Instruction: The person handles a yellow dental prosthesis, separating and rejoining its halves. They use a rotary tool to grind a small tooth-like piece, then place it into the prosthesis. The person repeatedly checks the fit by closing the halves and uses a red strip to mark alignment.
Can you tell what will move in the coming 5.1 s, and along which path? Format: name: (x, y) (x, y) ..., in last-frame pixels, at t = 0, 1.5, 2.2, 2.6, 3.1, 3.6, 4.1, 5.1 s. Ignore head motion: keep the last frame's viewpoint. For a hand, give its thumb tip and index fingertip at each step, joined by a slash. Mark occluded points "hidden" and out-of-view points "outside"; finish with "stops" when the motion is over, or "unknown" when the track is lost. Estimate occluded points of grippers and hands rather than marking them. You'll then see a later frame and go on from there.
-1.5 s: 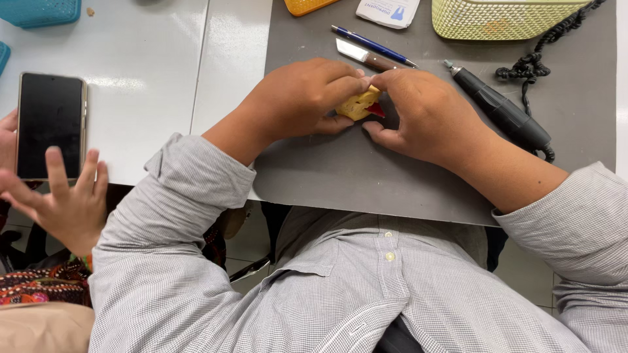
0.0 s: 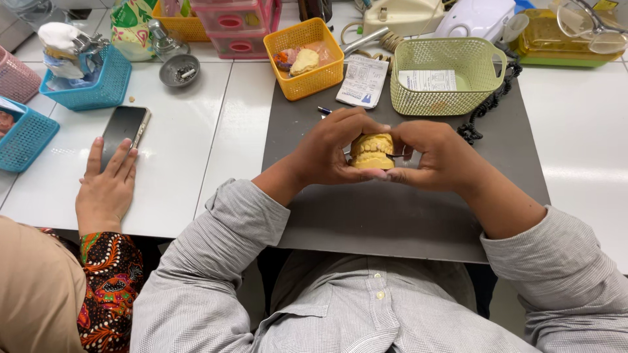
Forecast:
yellow upper dental cast: (373, 144) outside outside outside (372, 118) (377, 147) (346, 113) (363, 121)
yellow lower dental cast: (373, 161) (371, 26) outside outside (371, 134) (377, 166) (361, 121) (383, 123)
red and blue articulating paper strip: (394, 156) hidden hidden outside (394, 125) (393, 160) (362, 104) (375, 114)
left hand: (382, 179)/(384, 130) (392, 41)/outside unknown
right hand: (384, 178)/(393, 148) outside outside unknown

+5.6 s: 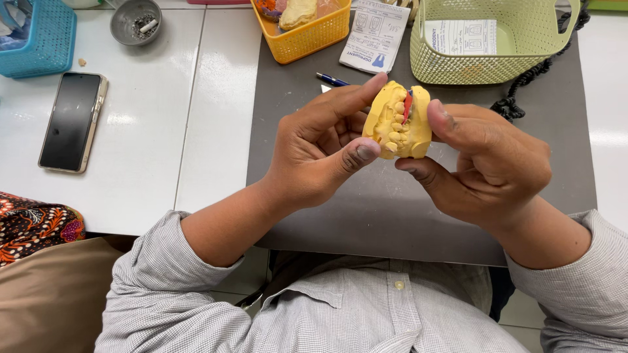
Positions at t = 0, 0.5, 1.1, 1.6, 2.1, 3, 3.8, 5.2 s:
yellow upper dental cast: (386, 118) (384, 119) (383, 122) (385, 124) (385, 125) (382, 129) (383, 127) (356, 147)
yellow lower dental cast: (418, 123) (418, 122) (418, 124) (421, 127) (420, 130) (416, 135) (416, 135) (428, 112)
red and blue articulating paper strip: (407, 106) (407, 105) (402, 114) (405, 121) (407, 121) (411, 121) (411, 123) (387, 111)
left hand: (375, 151)/(376, 86) (372, 152)/(376, 87) (373, 164)/(376, 86) (374, 172)/(372, 94) (375, 169)/(377, 95) (372, 170)/(378, 103) (376, 174)/(376, 100) (354, 140)/(359, 131)
right hand: (398, 163)/(430, 106) (401, 164)/(432, 105) (406, 167)/(434, 106) (403, 168)/(436, 110) (398, 171)/(434, 117) (396, 172)/(429, 126) (397, 170)/(431, 128) (460, 99)/(429, 102)

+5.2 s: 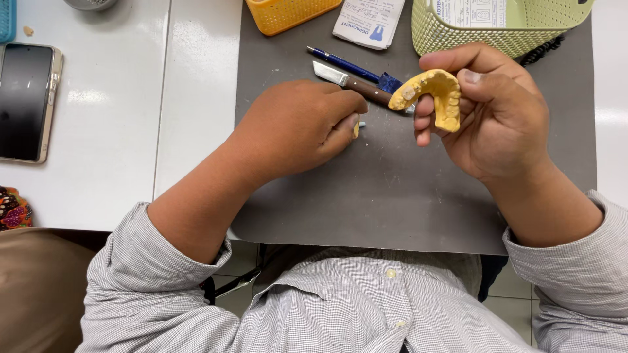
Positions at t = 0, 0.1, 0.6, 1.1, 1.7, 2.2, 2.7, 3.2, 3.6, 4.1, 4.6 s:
yellow upper dental cast: (355, 128) (350, 126) (330, 139) stops
yellow lower dental cast: (438, 88) (434, 90) (413, 95) (391, 112) (386, 126) (399, 141) stops
small tooth crown: (409, 93) (406, 95) (386, 93) (370, 98) (368, 116) (374, 136) (388, 134) (385, 134) (376, 141) (373, 139) (384, 149)
black rotary handpiece: hidden hidden hidden (526, 168) (526, 168) (526, 168) (526, 168) (501, 145) (483, 129) (523, 92) (453, 128)
left hand: (353, 120)/(357, 109) (347, 115)/(352, 107) (354, 114)/(354, 76) (364, 107)/(358, 93) (367, 123)/(358, 109) (362, 140)/(361, 129) (377, 143)/(375, 123) (380, 150)/(377, 132) (379, 150)/(368, 131) (374, 146)/(365, 124) (380, 157)/(376, 134)
right hand: (474, 72)/(438, 76) (471, 76)/(436, 77) (446, 86)/(416, 77) (418, 115)/(403, 90) (397, 125)/(396, 106) (396, 134)/(388, 120) (406, 127)/(394, 134) (406, 132)/(401, 121) (470, 141)/(495, 117) (528, 92)/(495, 80) (416, 153)/(428, 130)

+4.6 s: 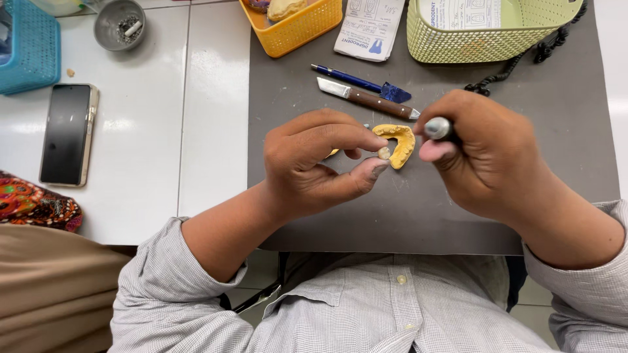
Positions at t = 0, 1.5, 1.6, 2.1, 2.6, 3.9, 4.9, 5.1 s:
small tooth crown: (385, 153) (393, 162) stops
black rotary handpiece: (442, 130) (431, 151) stops
left hand: (381, 160)/(375, 139) (389, 169)/(383, 156) (390, 169)/(383, 156) (388, 170)/(383, 155) stops
right hand: (413, 154)/(427, 131) (382, 182)/(433, 145) stops

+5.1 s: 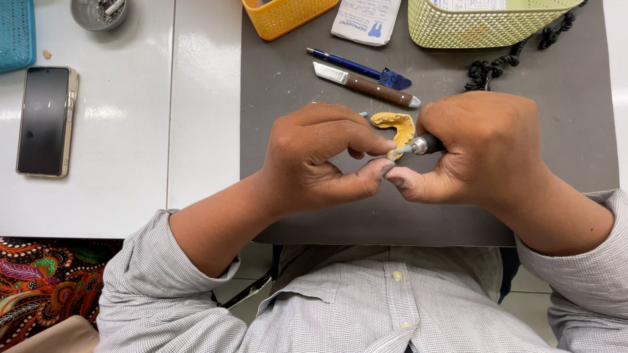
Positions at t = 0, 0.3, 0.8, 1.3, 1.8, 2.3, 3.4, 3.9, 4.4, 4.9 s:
black rotary handpiece: (430, 143) (430, 142) (432, 142) (429, 142) (430, 142) (430, 143) (432, 149) (430, 151) (430, 150) (442, 149)
left hand: (386, 162)/(382, 146) (385, 161)/(381, 145) (385, 161)/(381, 145) (384, 161)/(379, 147) (384, 159)/(379, 146) (384, 160)/(379, 148) (383, 167)/(383, 161) (381, 166)/(382, 160) (381, 167)/(381, 163) (387, 177)/(386, 158)
right hand: (382, 173)/(433, 138) (381, 171)/(435, 137) (381, 170)/(435, 140) (381, 172)/(434, 140) (382, 169)/(438, 143) (381, 170)/(437, 143) (382, 157)/(445, 145) (386, 156)/(445, 147) (388, 152)/(449, 148) (392, 160)/(443, 143)

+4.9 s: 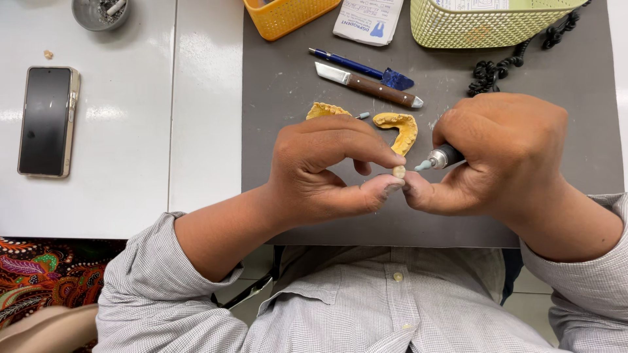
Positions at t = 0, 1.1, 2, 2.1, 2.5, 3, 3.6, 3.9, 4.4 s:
black rotary handpiece: (450, 154) (439, 160) (445, 160) (443, 160) (440, 162) (439, 165) (439, 164) (441, 164) (468, 184)
left hand: (394, 183)/(394, 164) (394, 182)/(392, 168) (395, 182)/(388, 166) (395, 182)/(387, 168) (395, 186)/(390, 170) (394, 185)/(390, 171) (394, 183)/(392, 170) (393, 182)/(392, 169) (385, 171)/(391, 162)
right hand: (399, 165)/(452, 148) (393, 170)/(446, 154) (395, 174)/(446, 155) (395, 177)/(446, 155) (396, 179)/(443, 154) (396, 180)/(443, 157) (395, 182)/(444, 159) (395, 178)/(446, 159) (403, 168)/(420, 143)

